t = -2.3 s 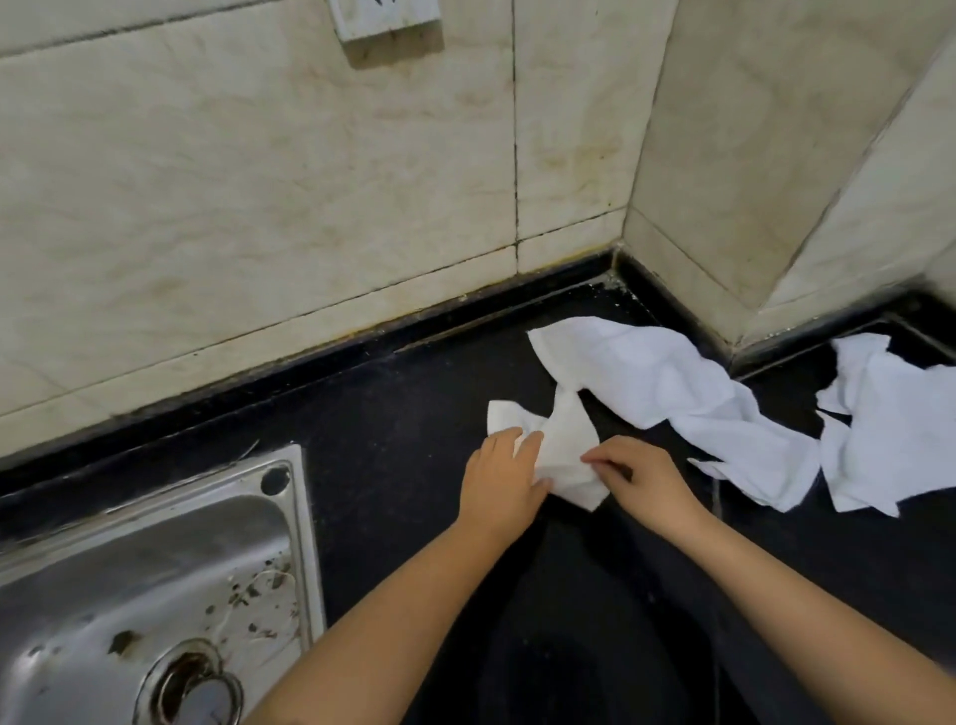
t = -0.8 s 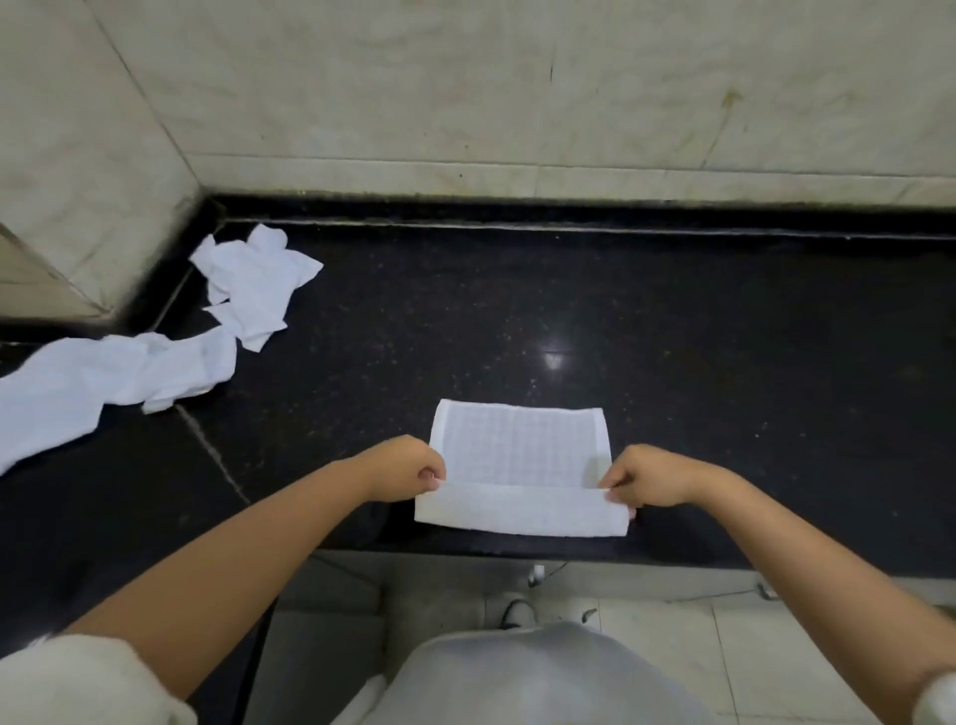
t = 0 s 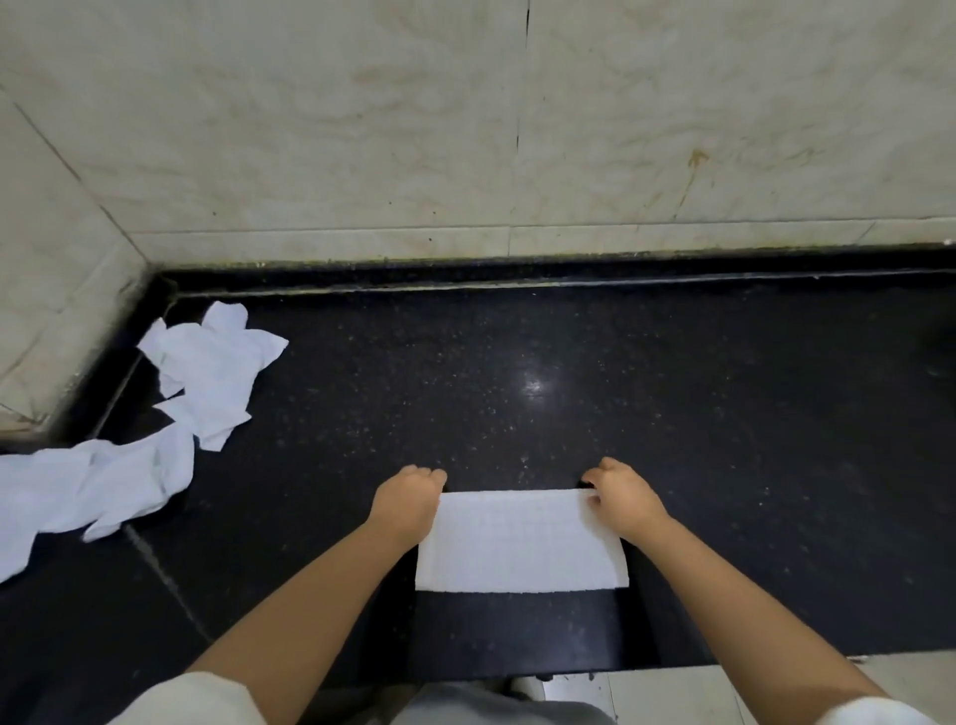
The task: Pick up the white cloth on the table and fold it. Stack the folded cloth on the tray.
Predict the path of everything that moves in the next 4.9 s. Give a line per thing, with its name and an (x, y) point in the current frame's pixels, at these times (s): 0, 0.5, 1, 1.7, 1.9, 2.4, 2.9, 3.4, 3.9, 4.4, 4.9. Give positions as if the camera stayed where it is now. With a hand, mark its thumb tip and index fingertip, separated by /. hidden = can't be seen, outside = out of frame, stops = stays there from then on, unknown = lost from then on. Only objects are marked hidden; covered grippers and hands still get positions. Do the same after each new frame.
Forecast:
white square cloth: (520, 541) (522, 461) (521, 487) (455, 480) (472, 490) (464, 490) (460, 494) (579, 531) outside outside outside
left hand: (431, 490)/(438, 474) (443, 506)/(428, 519) (464, 488)/(446, 445) (388, 486)/(366, 449) (355, 517)/(341, 482) (374, 523)/(362, 485) (435, 525)/(440, 489) (536, 547)/(541, 533) outside outside outside
right hand: (598, 489)/(584, 479) (636, 500)/(616, 486) (609, 501)/(623, 497) (491, 484)/(483, 473) (463, 555)/(449, 545) (453, 539)/(443, 532) (548, 579)/(516, 545) (618, 541)/(604, 544) outside outside outside

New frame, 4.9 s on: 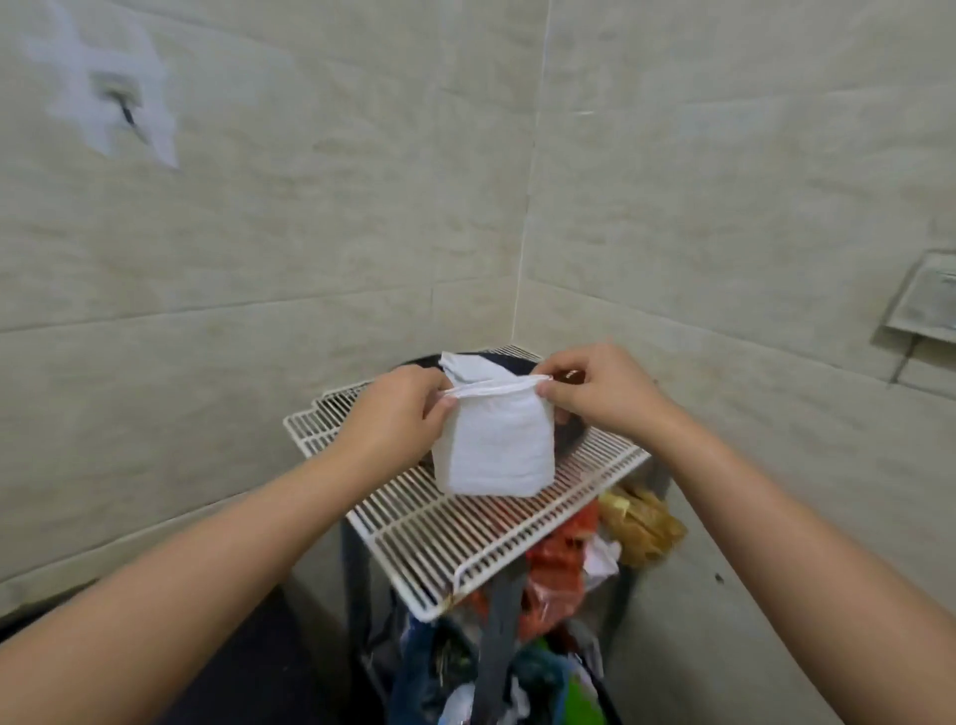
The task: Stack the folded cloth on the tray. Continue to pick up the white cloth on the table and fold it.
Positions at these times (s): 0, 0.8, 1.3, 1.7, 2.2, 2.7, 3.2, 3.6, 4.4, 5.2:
white square cloth: (496, 438) (523, 350) (529, 347) (546, 358) hidden hidden hidden hidden hidden hidden
left hand: (451, 384)/(447, 392) (481, 375)/(470, 372) (483, 382)/(472, 365) (310, 474)/(266, 465) unknown
right hand: (539, 379)/(523, 381) (520, 365)/(507, 369) (525, 373)/(509, 366) (394, 406)/(362, 379) unknown

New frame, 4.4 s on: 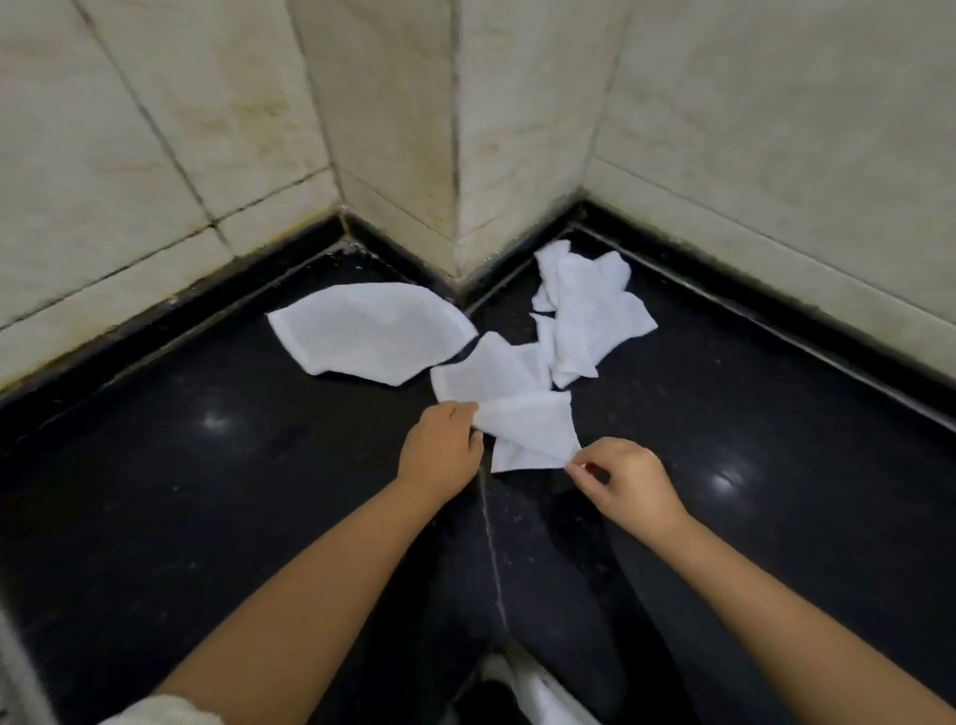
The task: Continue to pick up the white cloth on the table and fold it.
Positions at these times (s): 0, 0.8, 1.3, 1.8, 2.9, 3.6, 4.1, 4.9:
white square cloth: (515, 407) (686, 671) outside outside (832, 719) (824, 718) outside (837, 678)
left hand: (478, 424)/(473, 393) (773, 684)/(796, 680) (931, 700)/(928, 709) outside (812, 576)/(797, 584) (787, 572)/(788, 568) (872, 582)/(839, 579) (795, 639)/(787, 566)
right hand: (573, 468)/(576, 478) outside outside outside outside outside outside outside

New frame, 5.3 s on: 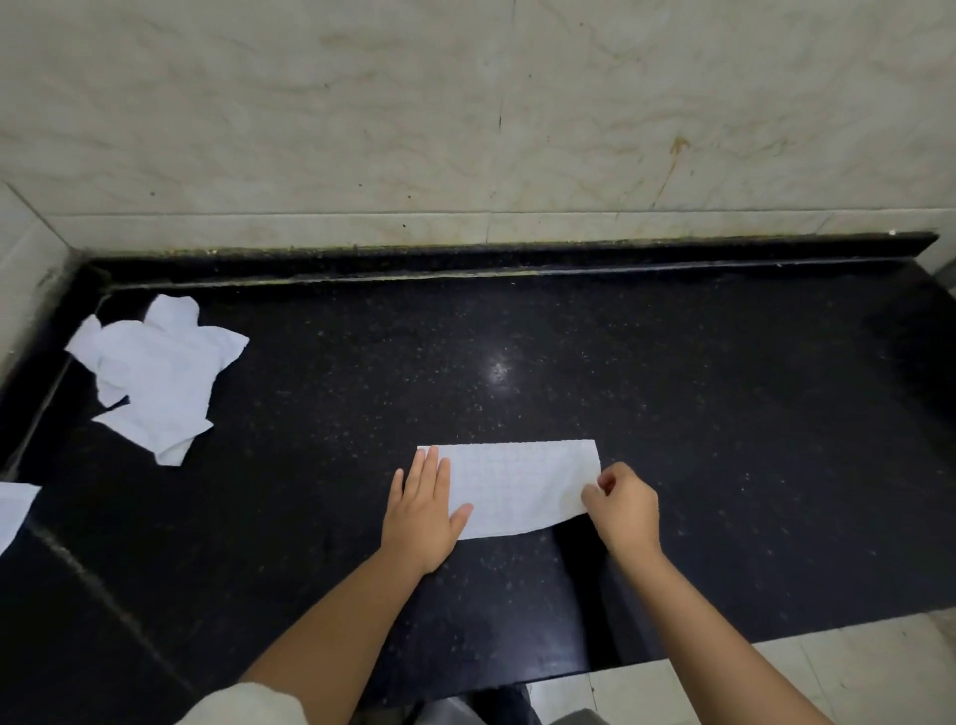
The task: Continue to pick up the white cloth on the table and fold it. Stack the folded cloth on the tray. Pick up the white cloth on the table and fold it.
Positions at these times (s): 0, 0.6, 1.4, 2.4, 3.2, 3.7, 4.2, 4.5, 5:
white square cloth: (511, 486) (459, 490) (454, 494) outside outside outside outside outside outside
left hand: (465, 493)/(441, 446) (349, 533)/(325, 489) (391, 544)/(391, 496) outside outside outside outside outside outside
right hand: (597, 490)/(599, 492) (451, 551)/(437, 545) (518, 599)/(490, 555) outside outside outside outside outside outside

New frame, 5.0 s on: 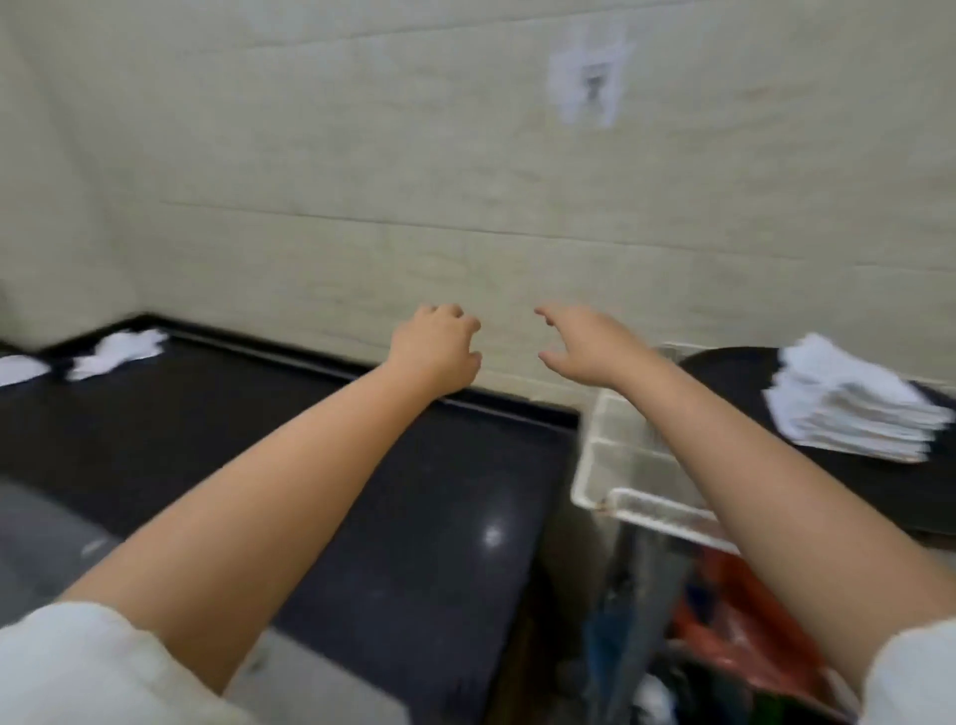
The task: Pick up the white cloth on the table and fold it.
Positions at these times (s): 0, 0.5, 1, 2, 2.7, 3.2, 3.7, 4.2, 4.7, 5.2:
white square cloth: (18, 369) (18, 369) (18, 369) (18, 369) outside outside outside (74, 396) (112, 392) (111, 444)
left hand: (482, 340)/(477, 313) outside outside outside outside outside outside (43, 355)/(63, 360) (58, 391)/(64, 406) (90, 417)/(75, 422)
right hand: (541, 345)/(535, 300) outside outside outside outside/(3, 390) outside (0, 361)/outside (95, 350)/(104, 350) (106, 418)/(107, 422) (147, 429)/(149, 435)

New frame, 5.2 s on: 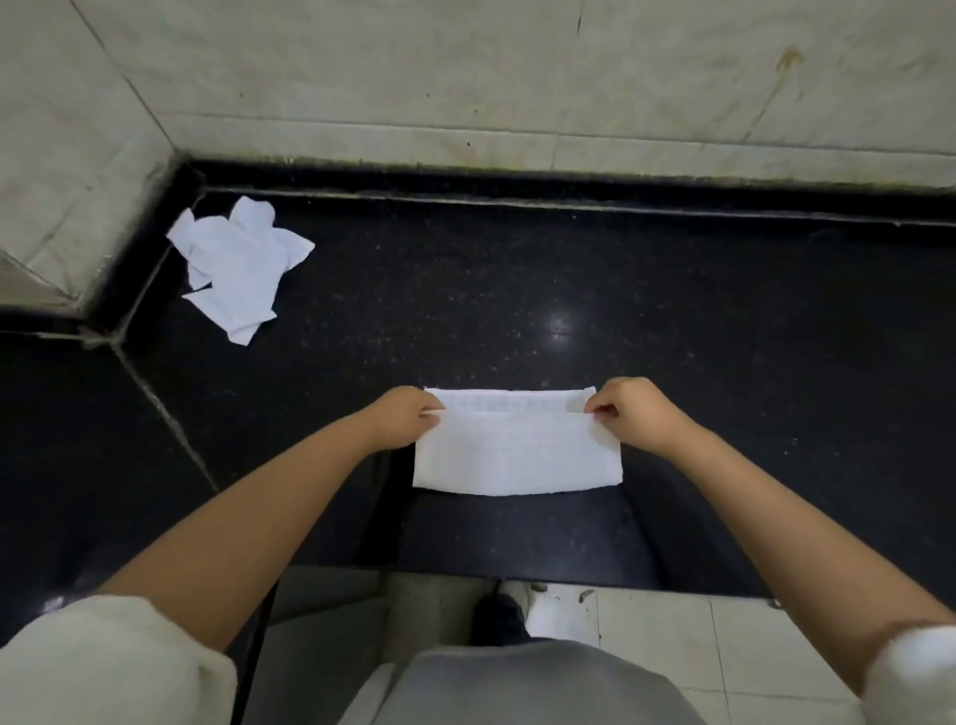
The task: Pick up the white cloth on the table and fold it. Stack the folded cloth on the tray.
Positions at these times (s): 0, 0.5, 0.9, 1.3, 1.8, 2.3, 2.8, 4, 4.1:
white square cloth: (517, 444) (514, 425) (510, 348) (496, 383) (502, 382) (455, 366) (430, 373) (806, 517) outside
left hand: (430, 413)/(431, 434) (439, 395)/(439, 391) (433, 329)/(433, 332) (425, 442)/(408, 451) (458, 391)/(438, 348) (437, 372)/(423, 336) (361, 388)/(351, 359) (718, 465)/(703, 455) (871, 506)/(841, 493)
right hand: (605, 408)/(588, 413) (593, 394)/(583, 388) (617, 342)/(613, 340) (584, 456)/(578, 449) (589, 422)/(598, 416) (516, 362)/(513, 363) (440, 424)/(432, 425) (804, 496)/(795, 488) outside

